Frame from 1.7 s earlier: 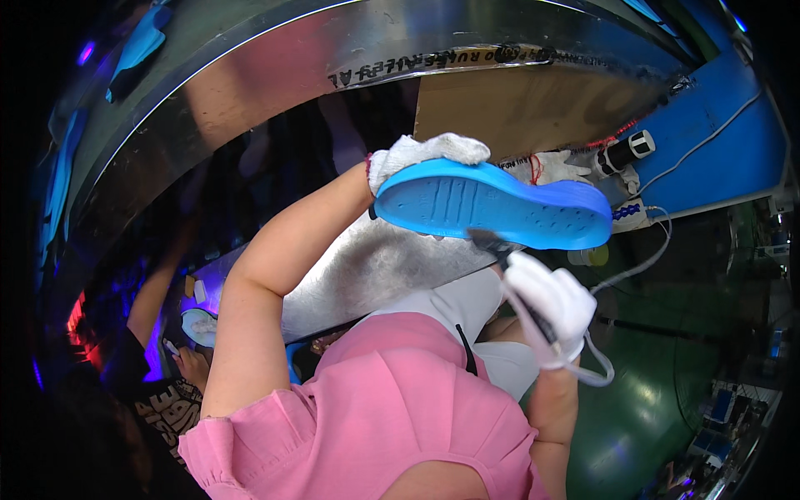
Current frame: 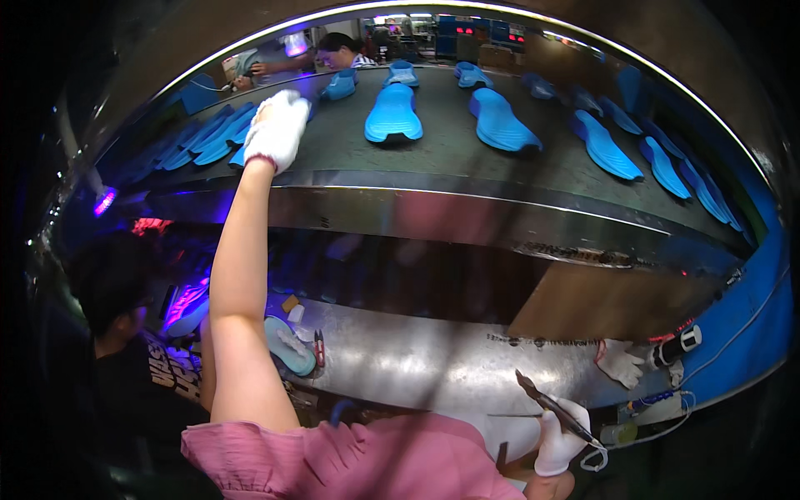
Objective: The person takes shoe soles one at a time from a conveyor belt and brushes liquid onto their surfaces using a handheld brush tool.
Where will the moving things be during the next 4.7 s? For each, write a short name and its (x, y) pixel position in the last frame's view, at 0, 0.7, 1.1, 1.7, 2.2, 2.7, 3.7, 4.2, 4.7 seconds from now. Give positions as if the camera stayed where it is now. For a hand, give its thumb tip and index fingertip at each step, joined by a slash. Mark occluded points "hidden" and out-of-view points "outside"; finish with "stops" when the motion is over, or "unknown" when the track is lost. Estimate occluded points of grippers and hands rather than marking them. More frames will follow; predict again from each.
black brush with feed tube: (556, 410) (561, 408) (599, 431) (545, 385) (552, 392) (513, 401) (509, 426) (525, 411) (523, 419)
blue shoe sole: (298, 110) (261, 127) stops
blue shoe sole: hidden (282, 121) (520, 305) (529, 374) (541, 366) (552, 350) (556, 389) (555, 379) (549, 369)
left hand: (303, 106)/(293, 95) (266, 152)/(257, 143) (470, 408)/(485, 405) (508, 360)/(533, 381) (506, 351)/(541, 370) (521, 348)/(551, 370) (547, 361)/(562, 367) (539, 356)/(563, 348) (543, 330)/(556, 329)
right hand: (543, 411)/(560, 403) (555, 415)/(566, 406) (594, 430)/(601, 426) (536, 380)/(542, 382) (547, 381)/(554, 376) (520, 399)/(528, 392) (506, 421)/(511, 409) (522, 419)/(527, 407) (529, 421)/(526, 401)

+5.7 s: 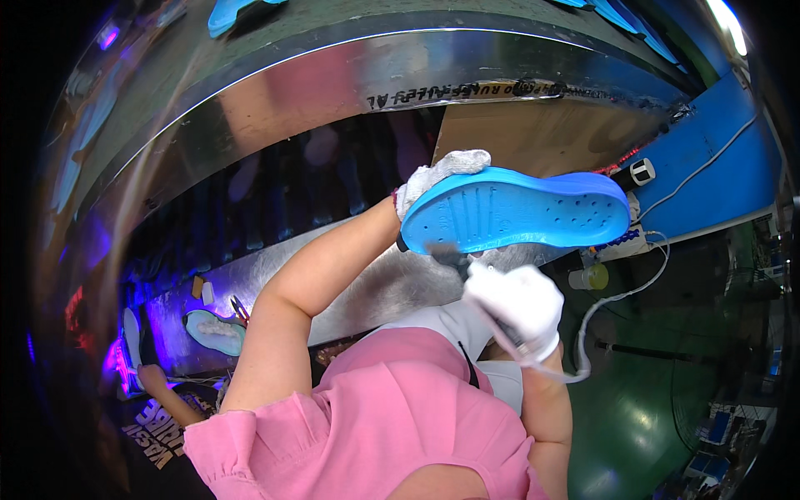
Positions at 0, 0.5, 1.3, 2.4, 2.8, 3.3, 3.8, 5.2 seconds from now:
black brush with feed tube: (481, 294) (477, 278) (540, 280) (584, 299) (569, 292) (529, 267) (500, 277) (473, 323)
blue shoe sole: (515, 211) (488, 195) (59, 159) stops
blue shoe sole: (94, 115) (94, 115) (94, 115) (475, 240) (473, 241) (480, 233) (508, 235) (510, 217)
left hand: (476, 146)/(510, 193) (431, 164)/(498, 182) (117, 108)/(126, 84) (449, 303)/(455, 294) (424, 216)/(462, 238) (451, 230)/(495, 251) (461, 239)/(498, 247) (457, 179)/(514, 210)
right hand: (483, 302)/(475, 284) (480, 284)/(484, 275) (529, 292)/(543, 271) (581, 290)/(577, 284) (561, 283)/(559, 272) (530, 267)/(535, 261) (501, 269)/(514, 259) (476, 316)/(475, 303)

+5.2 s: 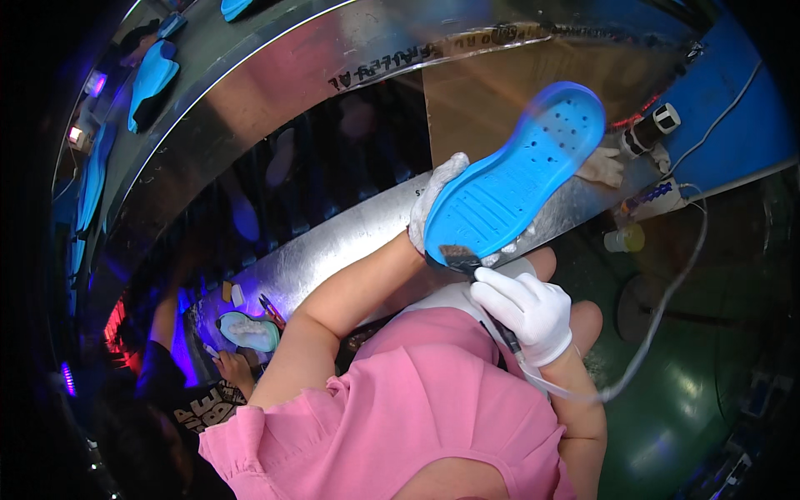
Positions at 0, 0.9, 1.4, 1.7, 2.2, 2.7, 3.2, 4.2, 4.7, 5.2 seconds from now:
black brush with feed tube: (488, 300) (516, 257) (517, 262) (523, 284) (583, 279) (540, 243) (541, 237) (494, 236) (481, 211) (478, 212)
blue shoe sole: (512, 177) (530, 209) (506, 199) (500, 186) (326, 202) (86, 183) (81, 171) (111, 43) (147, 37) (138, 48)
left hand: (454, 144)/(525, 170) (494, 176)/(511, 177) (476, 188)/(511, 165) (471, 166)/(498, 148) (276, 186)/(355, 177) (127, 106)/(134, 92) (115, 134)/(107, 126) (109, 53)/(103, 60) (141, 42)/(141, 49) (127, 57)/(121, 67)
right hand: (492, 291)/(486, 278) (503, 283)/(497, 265) (529, 286)/(516, 268) (538, 296)/(519, 272) (569, 287)/(580, 261) (533, 253)/(526, 234) (534, 247)/(541, 228) (482, 250)/(492, 227) (470, 222)/(479, 200) (472, 223)/(481, 203)

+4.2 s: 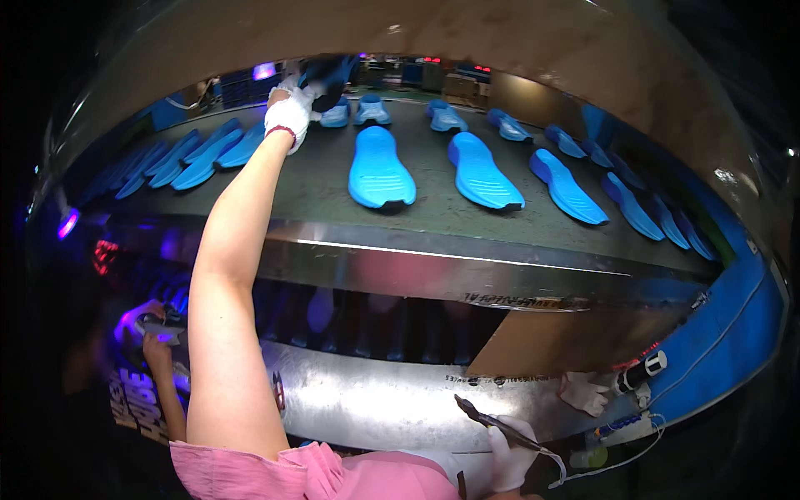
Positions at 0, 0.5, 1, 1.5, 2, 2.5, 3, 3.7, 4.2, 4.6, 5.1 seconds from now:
black brush with feed tube: (498, 425) (496, 407) (493, 407) (527, 427) (575, 455) (543, 447) (550, 431) (540, 419) (531, 432) (484, 447) (477, 441)
blue shoe sole: (322, 79) (334, 100) (324, 102) (308, 110) (269, 133) stops
blue shoe sole: (335, 115) (334, 110) (332, 105) (331, 100) (492, 373) (479, 413) (510, 397) (522, 400) (517, 382) (528, 379) (517, 415)
left hand: (318, 88)/(306, 82) (329, 100)/(322, 104) (315, 102)/(304, 102) (328, 106)/(320, 99) (443, 430)/(454, 422) (447, 389)/(467, 407) (478, 383)/(515, 408) (487, 397)/(516, 406) (467, 367)/(522, 386) (483, 346)/(534, 378) (515, 376)/(524, 380)
right hand: (486, 431)/(498, 419) (486, 411)/(498, 400) (487, 413)/(497, 402) (524, 424)/(527, 414) (560, 450)/(568, 436) (538, 446)/(536, 441) (552, 427)/(554, 424) (529, 419)/(540, 412) (503, 430)/(515, 422) (483, 439)/(494, 429) (476, 449)/(479, 435)

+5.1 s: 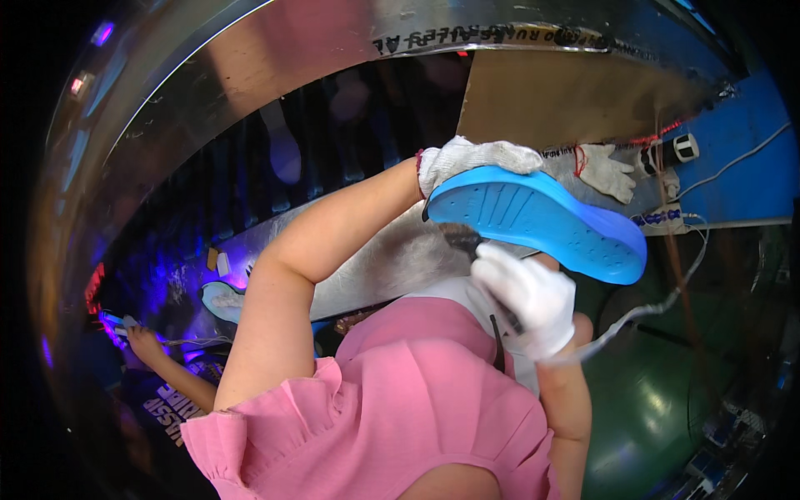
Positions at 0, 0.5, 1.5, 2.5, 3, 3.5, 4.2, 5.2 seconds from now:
black brush with feed tube: (490, 278) (502, 274) (610, 265) (576, 241) (555, 217) (530, 210) (508, 201) (499, 202)
blue shoe sole: (538, 221) (518, 203) (262, 15) (122, 39) stops
left hand: (521, 162)/(534, 166) (489, 169)/(524, 149) (157, 32)/outside outside (130, 73)/(120, 73) (135, 72)/(126, 72) (144, 71)/(133, 66) (144, 68)/(132, 68)
right hand: (492, 287)/(491, 268) (511, 290)/(503, 271) (590, 259)/(616, 249) (557, 250)/(569, 233) (541, 226)/(546, 208) (531, 213)/(534, 200) (488, 214)/(488, 205) (495, 213)/(495, 207)

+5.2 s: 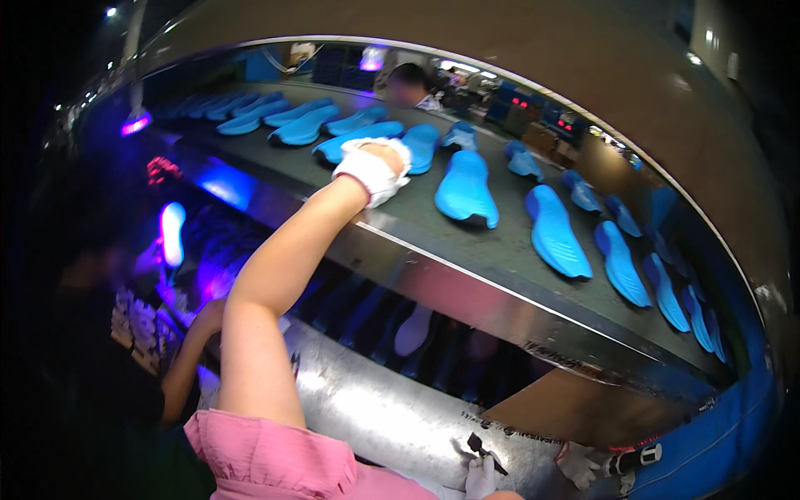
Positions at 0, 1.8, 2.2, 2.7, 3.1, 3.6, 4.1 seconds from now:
black brush with feed tube: (488, 455) (487, 463) (487, 458) (484, 457) (483, 454) (481, 456) (532, 491)
blue shoe sole: (419, 149) (419, 149) (419, 149) (419, 149) (419, 149) (425, 154) (519, 398)
left hand: (406, 180)/(400, 165) (400, 174)/(395, 164) (398, 175)/(395, 169) (395, 174)/(396, 166) (395, 177)/(395, 171) (407, 166)/(407, 151) (437, 479)/(450, 474)
right hand: (479, 460)/(482, 456) (485, 463)/(483, 459) (482, 458)/(480, 453) (478, 456)/(478, 451) (478, 458)/(478, 452) (477, 460)/(478, 453) (512, 496)/(521, 489)

